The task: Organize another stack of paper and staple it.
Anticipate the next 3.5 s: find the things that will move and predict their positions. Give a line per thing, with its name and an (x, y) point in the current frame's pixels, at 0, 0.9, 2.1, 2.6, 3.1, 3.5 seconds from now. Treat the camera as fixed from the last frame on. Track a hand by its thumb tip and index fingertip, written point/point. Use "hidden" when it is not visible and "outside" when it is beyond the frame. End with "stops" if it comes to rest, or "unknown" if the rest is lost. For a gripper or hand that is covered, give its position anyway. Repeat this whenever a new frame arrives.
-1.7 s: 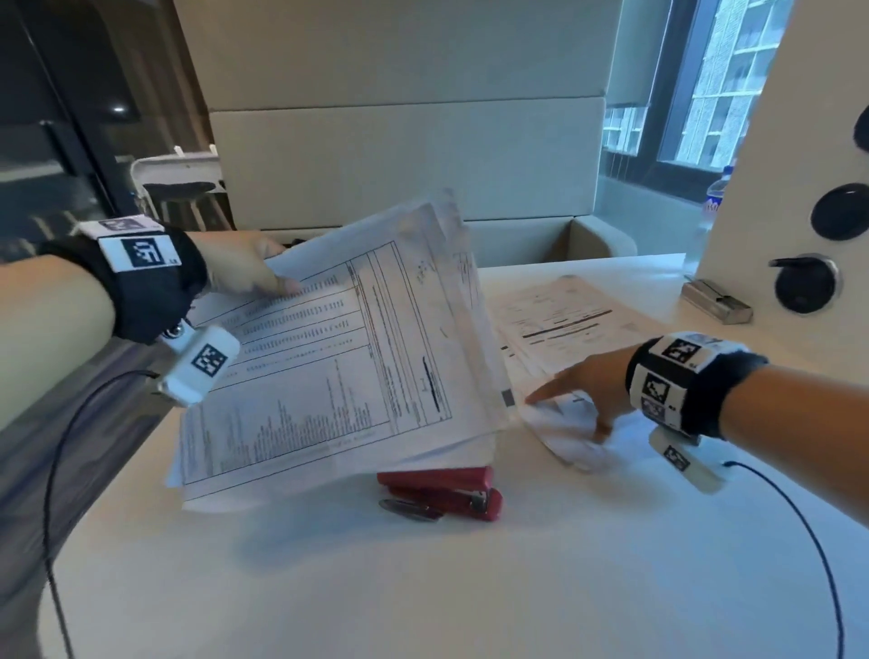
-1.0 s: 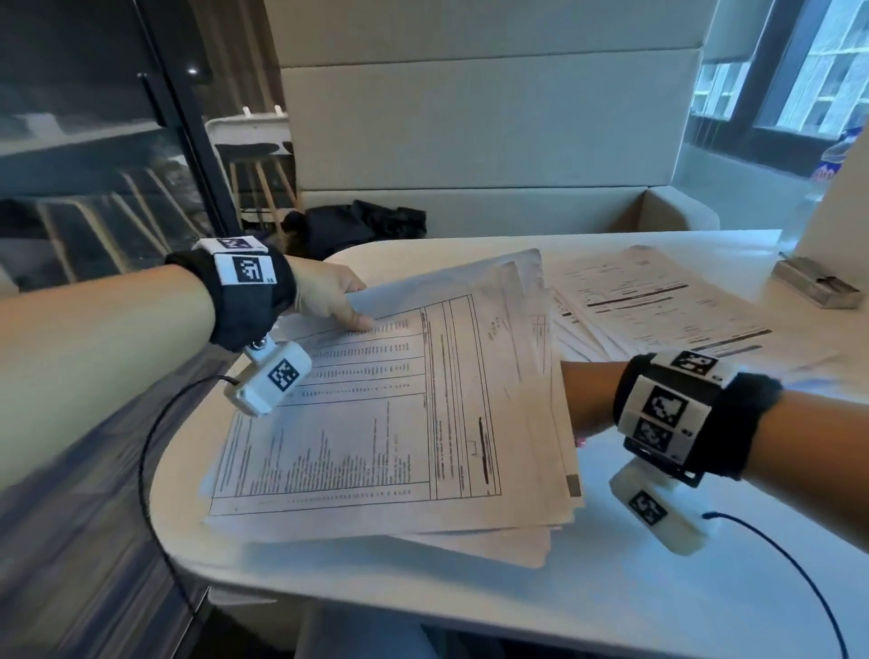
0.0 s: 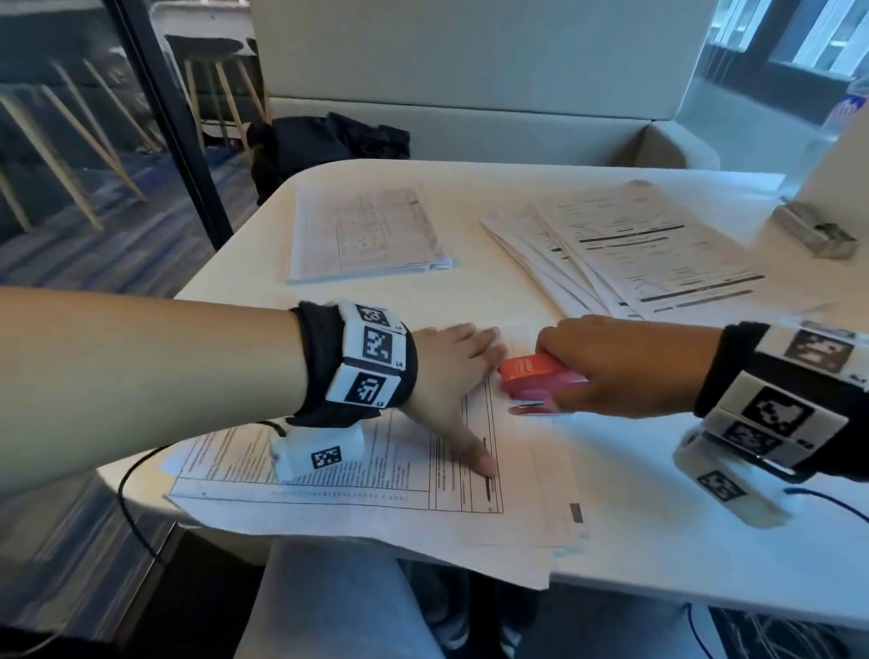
red stapler: (557, 380) (532, 390) (515, 387) (509, 386) (509, 391) (551, 397)
left hand: (488, 466)/(502, 334) (501, 468)/(505, 336) (498, 470)/(515, 337) (496, 469)/(515, 337) (497, 468)/(518, 344) (498, 470)/(522, 351)
right hand: (537, 395)/(550, 374) (522, 406)/(527, 374) (500, 406)/(499, 364) (493, 414)/(498, 369) (492, 418)/(486, 377) (492, 414)/(493, 396)

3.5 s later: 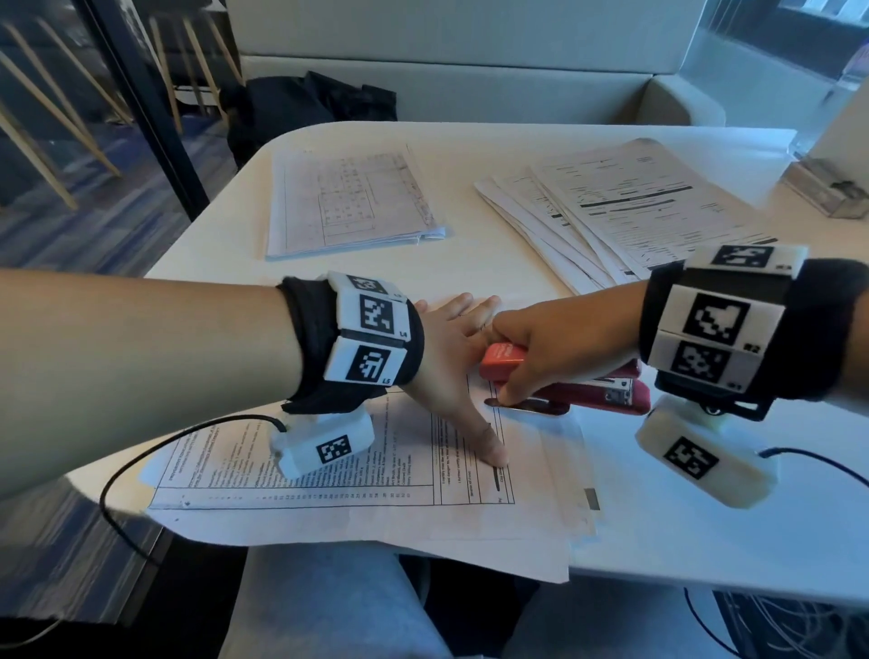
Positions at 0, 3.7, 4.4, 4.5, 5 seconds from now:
paper stack with printed table: (394, 442) (418, 386) stops

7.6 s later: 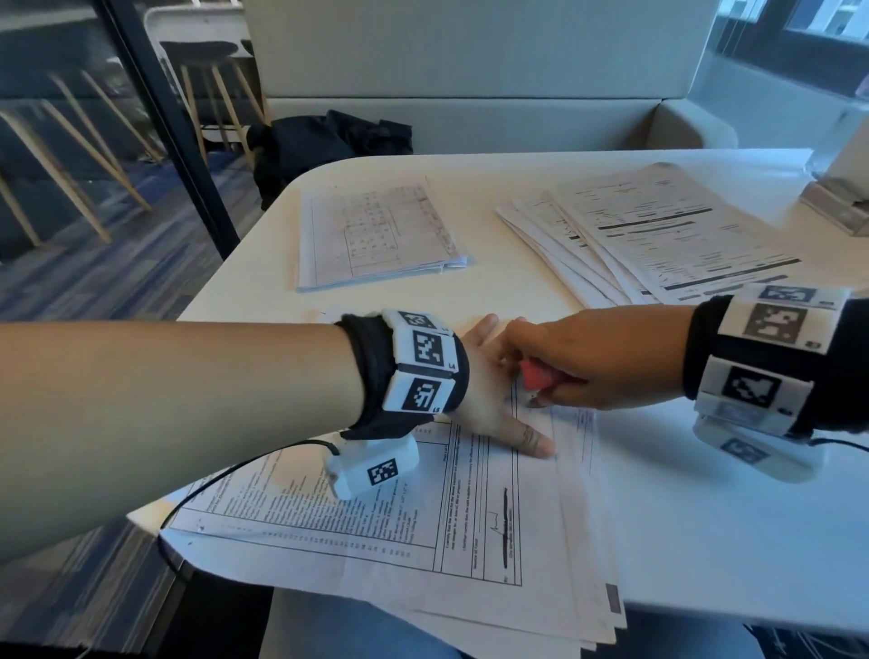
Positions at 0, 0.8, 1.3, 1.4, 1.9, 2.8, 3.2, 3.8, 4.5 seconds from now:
red stapler: (543, 376) (609, 376) (590, 363) (588, 366) (573, 382) (569, 384) (569, 380) hidden hidden
left hand: (556, 452)/(551, 350) (554, 455)/(541, 330) (515, 425)/(529, 318) (509, 403)/(532, 325) (522, 405)/(508, 396) (509, 382)/(498, 394) (486, 357)/(472, 370) unknown
right hand: (527, 397)/(513, 362) (534, 385)/(530, 356) (542, 386)/(552, 354) (544, 395)/(552, 364) (533, 433)/(557, 381) (536, 433)/(561, 383) (541, 431)/(565, 383) unknown

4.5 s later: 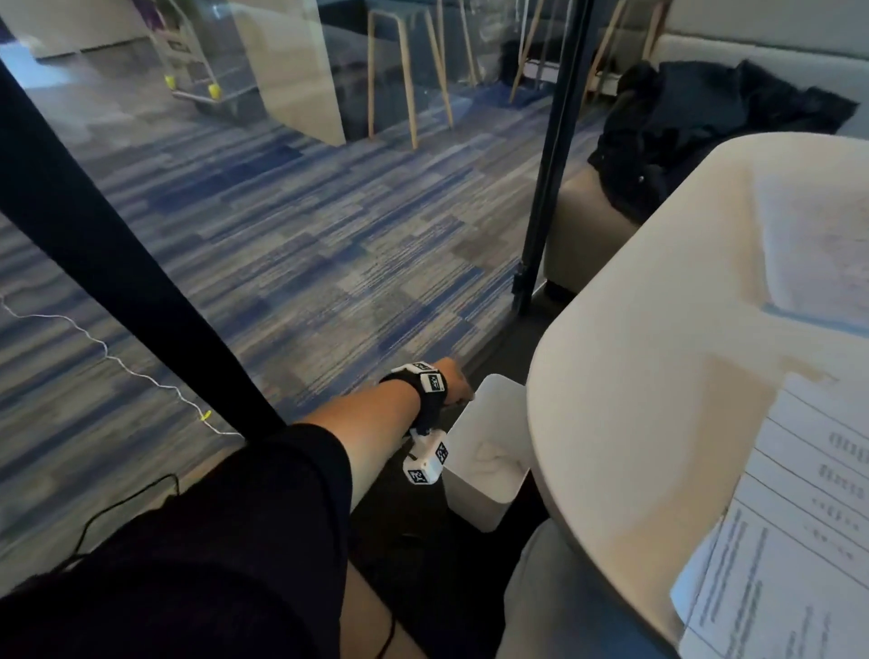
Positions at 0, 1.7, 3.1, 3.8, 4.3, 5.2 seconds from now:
paper stack with printed table: (801, 537) (801, 537) outside outside hidden hidden

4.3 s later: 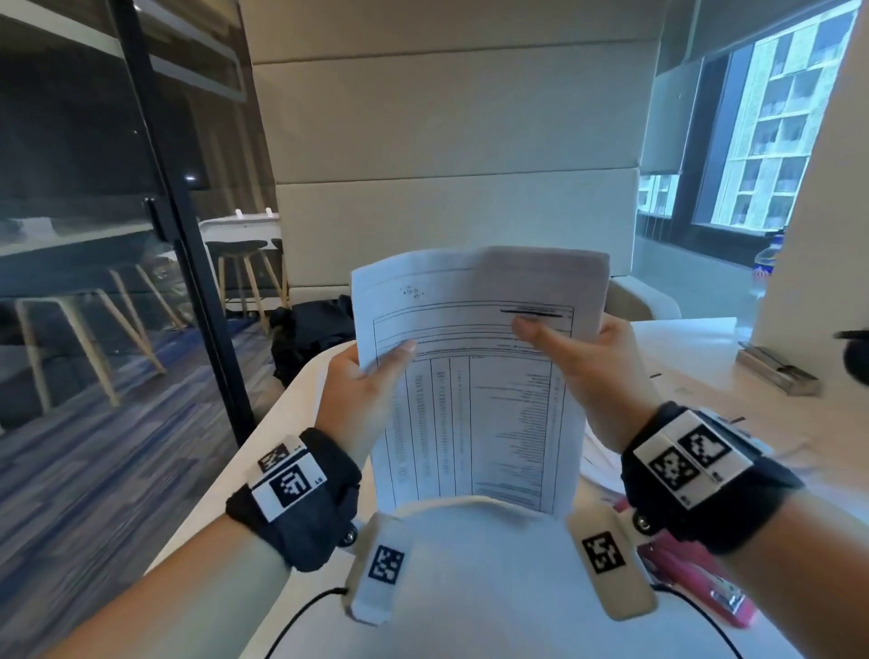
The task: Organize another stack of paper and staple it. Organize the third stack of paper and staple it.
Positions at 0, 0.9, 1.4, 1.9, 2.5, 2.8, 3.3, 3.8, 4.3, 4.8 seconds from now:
paper stack with printed table: (475, 380) (475, 423) (488, 421) (583, 469) (581, 466) (519, 453) (369, 371) (384, 393) (373, 430) (373, 430)
red stapler: (690, 571) (649, 477) (626, 270) (568, 200) (508, 226) (567, 214) (556, 472) (532, 542) (599, 541) (599, 541)
stack of forms with black bars: (706, 401) (706, 401) (706, 401) (706, 401) (706, 401) (706, 401) (706, 401) (706, 401) (706, 401) (666, 393)
left hand: (411, 343)/(421, 332) (418, 396)/(428, 378) (421, 390)/(444, 383) (493, 400)/(523, 408) (493, 404)/(511, 437) (443, 389)/(468, 404) (314, 354)/(307, 357) (339, 381)/(335, 379) (452, 385)/(436, 356) (584, 401)/(569, 396)
right hand: (518, 324)/(523, 316) (613, 454)/(630, 460) (616, 235)/(608, 255) (566, 136)/(550, 171) (513, 145)/(484, 232) (549, 158)/(563, 188) (537, 492)/(527, 456) (536, 572)/(513, 548) (588, 455)/(586, 430) (669, 515)/(621, 468)

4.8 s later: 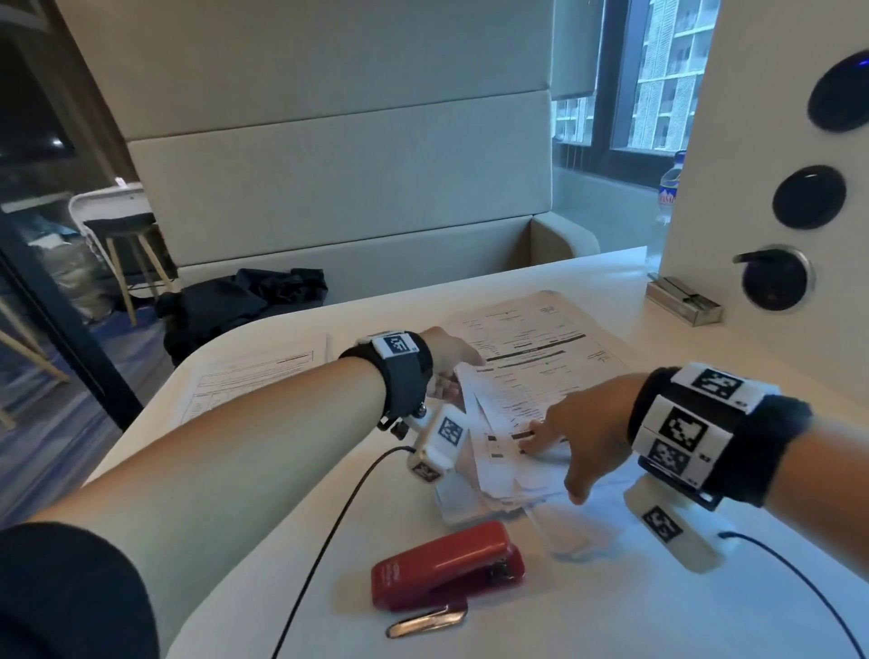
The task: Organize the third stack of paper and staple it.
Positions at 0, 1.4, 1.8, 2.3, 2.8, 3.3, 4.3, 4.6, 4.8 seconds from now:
red stapler: (447, 571) (447, 571) (465, 603) (463, 516) outside (421, 639) outside outside outside
stack of forms with black bars: (536, 374) (138, 636) outside outside outside outside outside outside outside
left hand: (483, 370)/(470, 364) (206, 410)/(219, 421) (241, 518)/(252, 538) outside/(410, 535) outside/(423, 552) outside/(416, 527) outside/(424, 547) outside/(423, 540) outside/(424, 572)
right hand: (565, 497)/(521, 444) (434, 593)/(431, 505) (429, 574)/(447, 548) (474, 476)/(484, 480) (432, 652)/(443, 614) (447, 626)/(431, 589) (403, 646)/(381, 580) (394, 653)/(391, 578) outside/(363, 602)

